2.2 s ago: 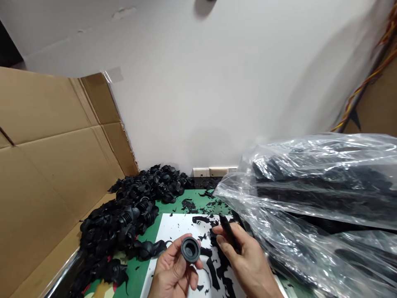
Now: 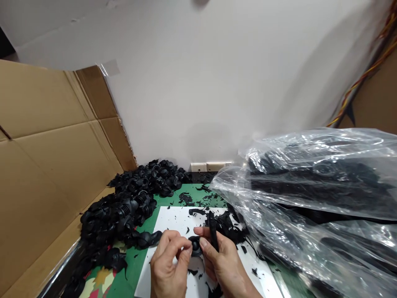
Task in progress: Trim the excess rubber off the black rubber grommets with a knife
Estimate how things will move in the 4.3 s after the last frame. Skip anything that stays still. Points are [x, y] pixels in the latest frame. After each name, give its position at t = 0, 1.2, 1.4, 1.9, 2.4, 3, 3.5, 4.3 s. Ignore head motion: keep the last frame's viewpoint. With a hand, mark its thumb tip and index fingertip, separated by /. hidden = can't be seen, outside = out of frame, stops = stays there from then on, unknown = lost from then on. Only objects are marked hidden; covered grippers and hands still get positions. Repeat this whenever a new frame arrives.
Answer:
black-handled trimming knife: [213, 233] [214, 242] [221, 234] [222, 229] [218, 236] [223, 225] [219, 226] [219, 227]
black ribbed rubber grommet: [195, 246] [200, 248] [202, 242] [201, 241] [204, 241] [205, 233] [202, 235] [199, 236]
left hand: [192, 244]/[195, 249] [188, 245]/[198, 253] [190, 240]/[199, 249] [190, 239]/[197, 248] [193, 241]/[202, 246] [181, 237]/[180, 227] [207, 245]/[201, 225] [203, 247]/[200, 229]
right hand: [199, 234]/[195, 231] [203, 239]/[195, 236] [205, 234]/[201, 230] [205, 231]/[202, 226] [206, 233]/[201, 233] [209, 224]/[207, 222] [206, 226]/[203, 224] [205, 224]/[203, 229]

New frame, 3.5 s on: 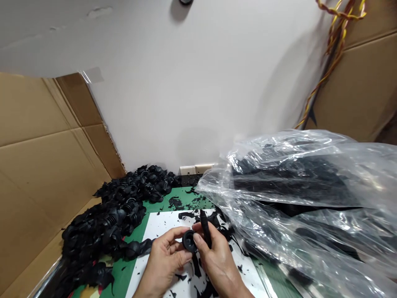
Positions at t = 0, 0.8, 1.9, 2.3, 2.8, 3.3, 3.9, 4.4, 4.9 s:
black-handled trimming knife: [206, 230] [206, 231] [201, 240] [203, 238] [202, 239] [203, 241] [199, 238] [202, 238] [210, 236]
black ribbed rubber grommet: [190, 241] [187, 242] [183, 248] [184, 252] [183, 250] [183, 251] [181, 251] [177, 252] [177, 254]
left hand: [195, 251]/[189, 231] [191, 253]/[189, 235] [187, 262]/[186, 240] [188, 259]/[191, 240] [184, 257]/[182, 242] [183, 258]/[182, 244] [182, 258]/[187, 247] [179, 254]/[180, 253] [178, 255]/[181, 254]
right hand: [194, 232]/[192, 230] [193, 230]/[192, 235] [187, 244]/[190, 252] [189, 241]/[193, 255] [185, 247]/[195, 253] [186, 247]/[198, 255] [184, 247]/[196, 255] [187, 239]/[191, 244] [194, 243]/[196, 239]

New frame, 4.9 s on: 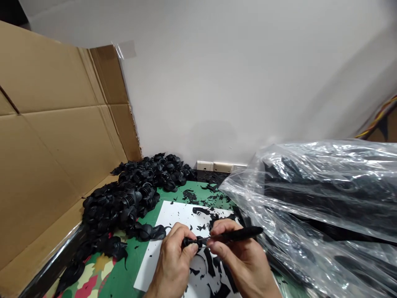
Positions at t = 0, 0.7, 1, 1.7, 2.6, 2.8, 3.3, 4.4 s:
black-handled trimming knife: [234, 235] [232, 242] [244, 232] [239, 229] [216, 234] [219, 233] [222, 229] [220, 232]
black ribbed rubber grommet: [192, 243] [192, 245] [194, 247] [192, 241] [199, 240] [200, 243] [204, 241] [196, 238]
left hand: [193, 244]/[196, 244] [193, 245]/[198, 248] [199, 248]/[200, 250] [193, 242]/[195, 240] [203, 254]/[205, 227] [207, 256]/[207, 235] [205, 249]/[207, 235] [196, 243]/[197, 233]
right hand: [216, 238]/[216, 234] [212, 242]/[213, 243] [226, 227]/[224, 231] [223, 228]/[223, 232] [200, 239]/[204, 248] [202, 233]/[211, 250] [209, 229]/[218, 251] [203, 236]/[208, 247]

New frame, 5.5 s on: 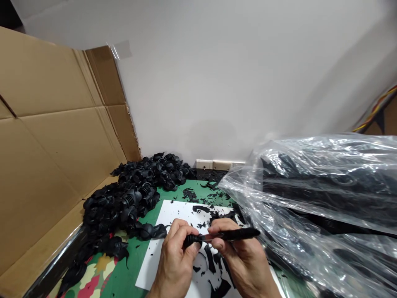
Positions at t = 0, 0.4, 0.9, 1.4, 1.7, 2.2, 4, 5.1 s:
black-handled trimming knife: [232, 235] [229, 239] [241, 215] [215, 229] [216, 228] [216, 226] [252, 247] [228, 248]
black ribbed rubber grommet: hidden hidden hidden hidden hidden hidden [188, 228] [197, 247]
left hand: [194, 241]/[200, 238] [197, 243]/[202, 240] [197, 244]/[201, 238] [200, 243]/[201, 230] [201, 244]/[200, 227] [200, 247]/[199, 228] [187, 237]/[188, 224] [189, 258]/[203, 233]
right hand: [214, 236]/[210, 233] [210, 239]/[206, 242] [225, 215]/[223, 225] [201, 235]/[206, 247] [203, 232]/[207, 246] [202, 231]/[208, 244] [228, 249]/[220, 248] [207, 249]/[207, 250]

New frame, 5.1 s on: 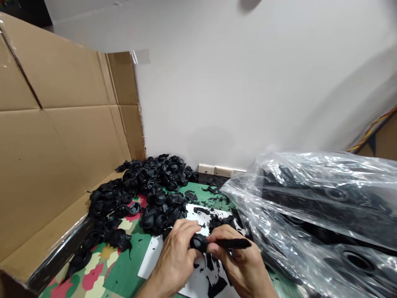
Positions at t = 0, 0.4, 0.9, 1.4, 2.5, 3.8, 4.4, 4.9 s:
black-handled trimming knife: [230, 243] [238, 236] [221, 258] [237, 213] [199, 247] [224, 227] [234, 214] [216, 229]
black ribbed rubber grommet: [198, 243] [199, 259] [193, 249] [189, 240] hidden [184, 240] [198, 205] [195, 222]
left hand: [190, 253]/[205, 230] [190, 244]/[203, 262] [203, 245]/[202, 250] [192, 236]/[190, 239] [193, 247]/[201, 244] [182, 222]/[179, 236] [195, 202]/[189, 198] [197, 205]/[193, 214]
right hand: [210, 243]/[210, 245] [218, 235]/[214, 242] [207, 243]/[201, 248] [227, 208]/[222, 218] [208, 242]/[200, 247] [214, 222]/[208, 220] [200, 211]/[203, 194] [204, 227]/[199, 220]

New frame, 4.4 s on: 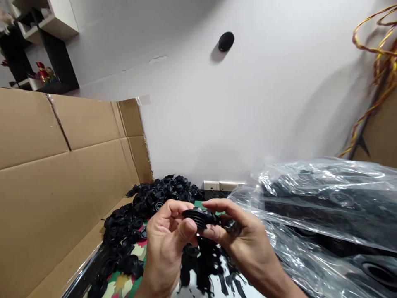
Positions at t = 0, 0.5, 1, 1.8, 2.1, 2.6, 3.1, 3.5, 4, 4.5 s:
black-handled trimming knife: [230, 225] [224, 244] [225, 244] [245, 228] [235, 234] [232, 243] [213, 270] [251, 238] [220, 272] [214, 270]
black ribbed rubber grommet: [198, 219] [203, 239] [211, 246] [207, 256] [205, 260] [193, 249] [209, 259] [169, 241] [198, 261] [203, 262]
left hand: [193, 215]/[192, 213] [202, 221]/[202, 231] [213, 230]/[211, 240] unknown
right hand: [201, 225]/[203, 210] [213, 243]/[207, 237] [216, 239]/[216, 248] [238, 224]/[239, 231] [238, 236]/[225, 227] [219, 233]/[218, 246] [221, 249]/[213, 262] [237, 235]/[237, 244] [216, 251]/[207, 251] [216, 264]/[212, 266]

